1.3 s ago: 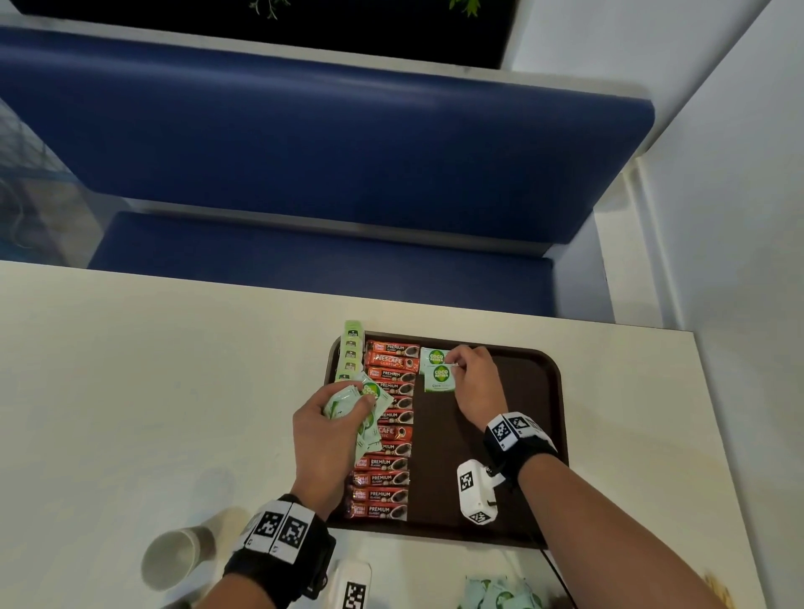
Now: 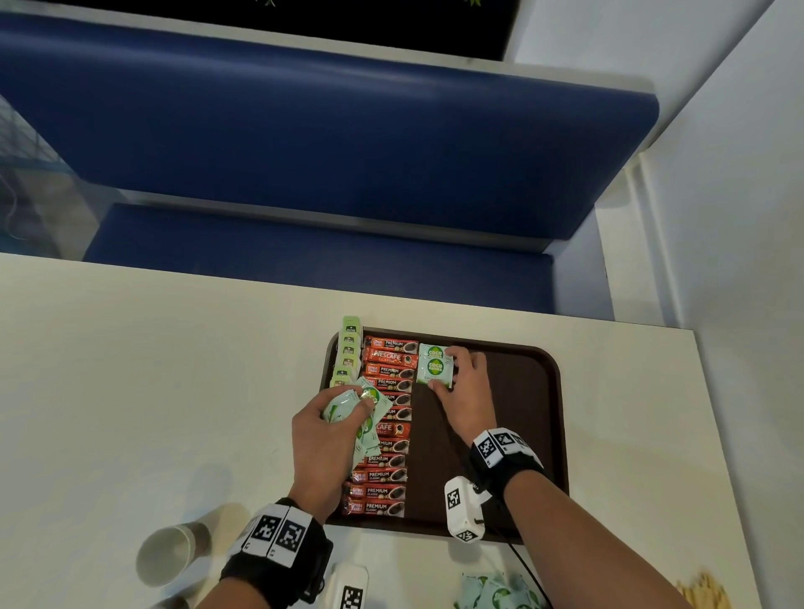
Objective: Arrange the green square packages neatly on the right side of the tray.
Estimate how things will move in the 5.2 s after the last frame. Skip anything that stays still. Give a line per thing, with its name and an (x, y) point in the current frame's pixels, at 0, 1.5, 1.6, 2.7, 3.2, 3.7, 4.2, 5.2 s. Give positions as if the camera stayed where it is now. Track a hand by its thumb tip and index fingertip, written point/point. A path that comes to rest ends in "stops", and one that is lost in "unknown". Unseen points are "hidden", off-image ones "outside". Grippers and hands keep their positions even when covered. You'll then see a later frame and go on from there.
bunch of green square packets: (363, 409) (403, 425) (402, 426) (381, 431) (381, 431) (380, 429) (384, 420) (401, 418)
left hand: (368, 398)/(360, 387) (427, 405)/(423, 380) (426, 408)/(421, 380) (399, 413)/(394, 389) (396, 413)/(392, 390) (395, 410)/(390, 390) (397, 394)/(392, 384) (417, 390)/(410, 378)
right hand: (435, 383)/(445, 352) (423, 405)/(431, 370) (426, 404)/(433, 371) (451, 390)/(465, 373) (457, 393)/(461, 375) (455, 392)/(459, 374) (447, 385)/(456, 378) (445, 398)/(444, 394)

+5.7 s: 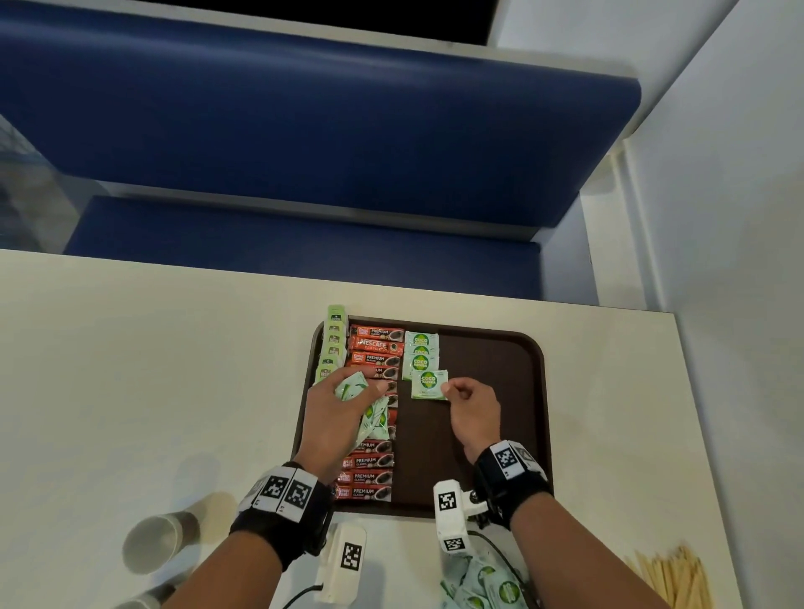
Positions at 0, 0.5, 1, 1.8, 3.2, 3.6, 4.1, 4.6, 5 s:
bunch of green square packets: (368, 406) (362, 406) (361, 408) (360, 412) (386, 428) (374, 437) (366, 438) stops
green square packet: hidden hidden hidden hidden (412, 391) (429, 382) (422, 386) stops
left hand: (383, 382)/(376, 372) (377, 382)/(371, 373) (375, 384)/(368, 373) (370, 384)/(364, 375) (398, 394)/(395, 389) (384, 405)/(383, 401) (376, 403)/(372, 398) stops
right hand: (448, 386)/(444, 385) (440, 380)/(445, 382) (437, 380)/(444, 382) (436, 381)/(443, 382) (423, 387)/(422, 380) (446, 394)/(444, 391) stops

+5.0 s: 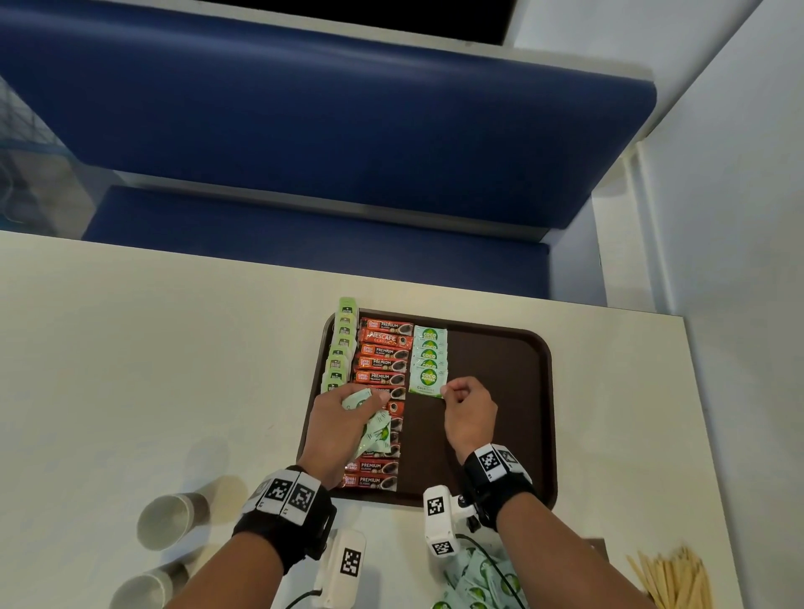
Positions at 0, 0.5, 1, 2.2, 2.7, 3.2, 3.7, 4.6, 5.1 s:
bunch of green square packets: (373, 424) (387, 412) (404, 424) (393, 426) (392, 434) (390, 439) (394, 424) (376, 446) (372, 444)
green square packet: hidden hidden (416, 391) (429, 399) (421, 392) (442, 387) (428, 393) (438, 390) (430, 388)
left hand: (385, 392)/(383, 388) (393, 371)/(397, 376) (422, 388)/(419, 387) (409, 393)/(410, 391) (408, 402)/(406, 396) (415, 413)/(415, 407) (414, 389)/(411, 382) (390, 413)/(391, 410) (389, 411)/(389, 407)
right hand: (448, 389)/(447, 388) (407, 386)/(414, 386) (425, 388)/(421, 385) (444, 392)/(443, 386) (436, 394)/(436, 390) (456, 373)/(443, 376) (433, 371)/(432, 363) (460, 393)/(460, 385) (454, 390)/(457, 377)

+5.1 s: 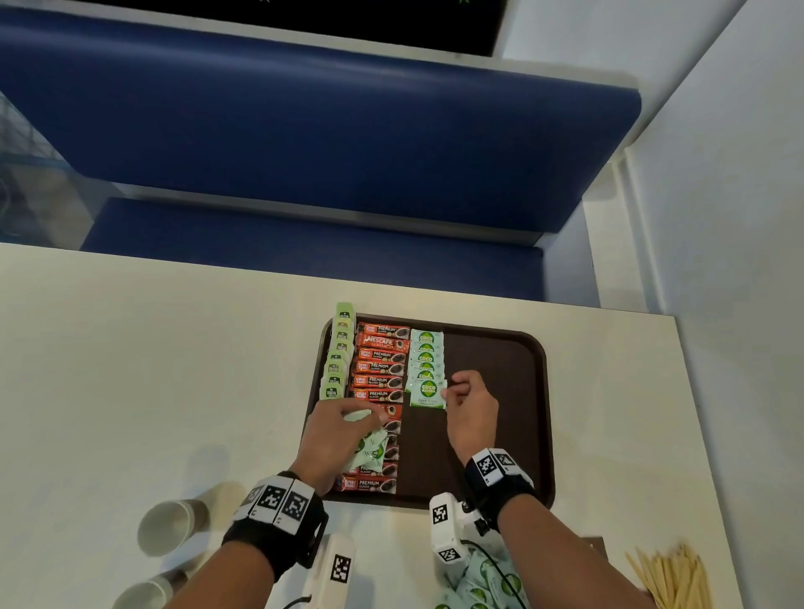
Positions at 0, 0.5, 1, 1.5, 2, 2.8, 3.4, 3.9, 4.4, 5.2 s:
bunch of green square packets: (371, 446) (369, 446) (371, 441) (389, 421) (373, 416) (391, 451) (387, 446) (376, 451) (369, 452) (374, 447)
green square packet: hidden hidden hidden (401, 411) (415, 434) (432, 410) (418, 414) (427, 406) stops
left hand: (387, 413)/(387, 410) (384, 412)/(385, 409) (382, 405)/(383, 408) (399, 377)/(404, 381) (388, 388)/(386, 379) (413, 420)/(413, 418) (399, 417)/(399, 414) (386, 419)/(388, 419) (381, 420)/(382, 420) (383, 407)/(387, 411)
right hand: (451, 392)/(454, 379) (444, 393)/(451, 382) (444, 394)/(452, 383) (403, 412)/(412, 401) (419, 437)/(416, 416) (440, 411)/(435, 403) (433, 432)/(432, 427) (447, 415)/(443, 413) (442, 411)/(441, 412) (446, 408)/(450, 407)

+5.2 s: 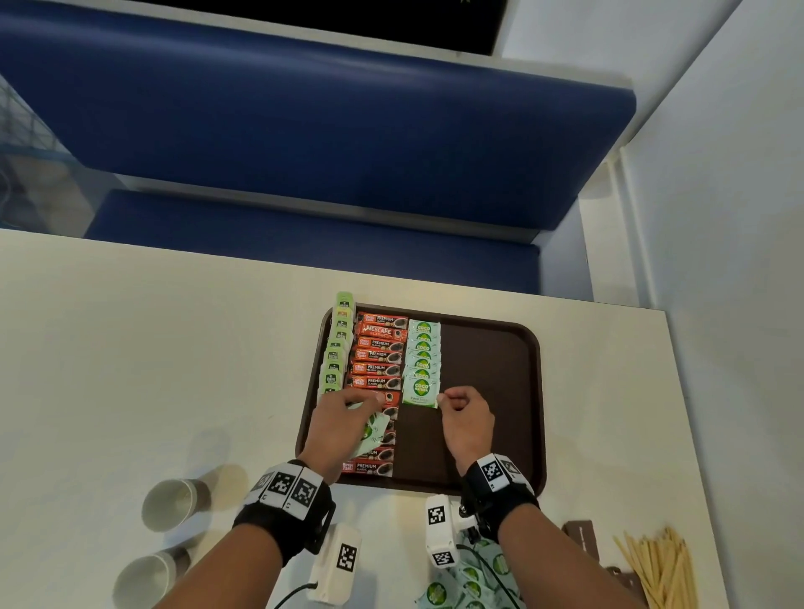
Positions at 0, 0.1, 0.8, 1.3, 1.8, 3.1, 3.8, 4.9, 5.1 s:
bunch of green square packets: (372, 429) (378, 424) (391, 420) (385, 437) (360, 442) (353, 443) (396, 420) (382, 456) (378, 457)
green square packet: hidden hidden (424, 416) (423, 432) (423, 403) (420, 398) hidden (421, 395) (421, 395)
left hand: (381, 392)/(385, 395) (384, 383)/(390, 390) (415, 392)/(409, 394) (407, 416)/(404, 414) (379, 417)/(374, 419) (372, 417)/(364, 418) (415, 401)/(412, 381) (389, 438)/(386, 436) (383, 437)/(381, 435)
right hand: (442, 395)/(446, 394) (438, 388)/(442, 393) (436, 409)/(442, 397) (443, 438)/(441, 436) (439, 407)/(436, 411) (436, 399)/(443, 402) (422, 422)/(428, 409) (442, 424)/(441, 419) (437, 417)/(437, 415)

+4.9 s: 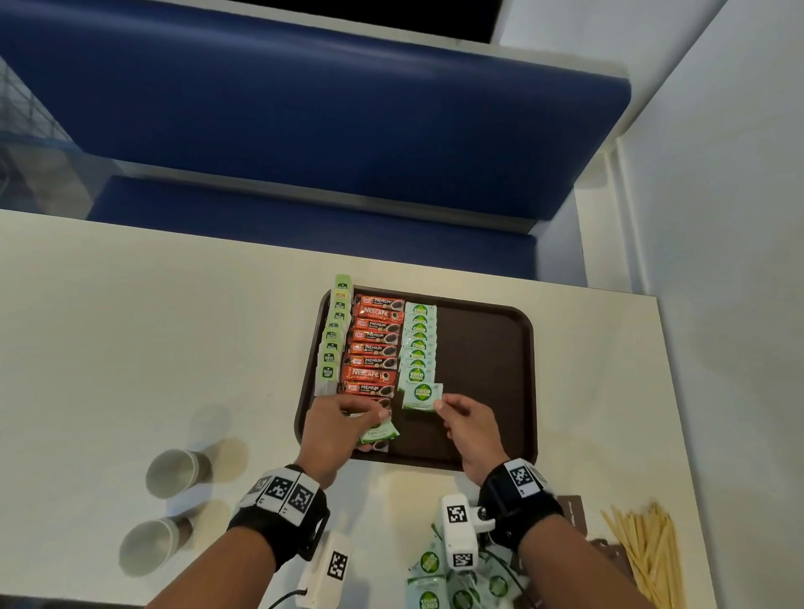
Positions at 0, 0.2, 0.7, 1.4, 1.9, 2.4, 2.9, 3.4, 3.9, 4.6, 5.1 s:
bunch of green square packets: (378, 429) (374, 430) (370, 429) (382, 413) (393, 396) (373, 397) (347, 392) (347, 396) (344, 399) (362, 408) (346, 411)
green square packet: hidden hidden hidden hidden (419, 386) (428, 394) (415, 394) (416, 395) (416, 396) (411, 412) (411, 412)
green square packet: hidden hidden hidden hidden hidden (377, 389) (350, 384) (351, 389) (348, 392) (392, 389) (426, 394)
left hand: (385, 412)/(382, 410) (379, 411)/(378, 409) (376, 411)/(375, 410) (375, 401)/(385, 393) (408, 391)/(402, 368) (385, 395)/(381, 372) (356, 386)/(351, 367) (356, 391)/(350, 373) (355, 396)/(348, 376) (381, 397)/(373, 375) (364, 395)/(357, 381)
right hand: (437, 402)/(436, 397) (433, 396)/(432, 394) (432, 398)/(435, 395) (433, 385)/(437, 390) (429, 394)/(427, 385) (446, 406)/(442, 406) (432, 405)/(425, 401) (436, 403)/(431, 411) (434, 402)/(432, 412) (409, 390)/(412, 390) (438, 404)/(438, 403)

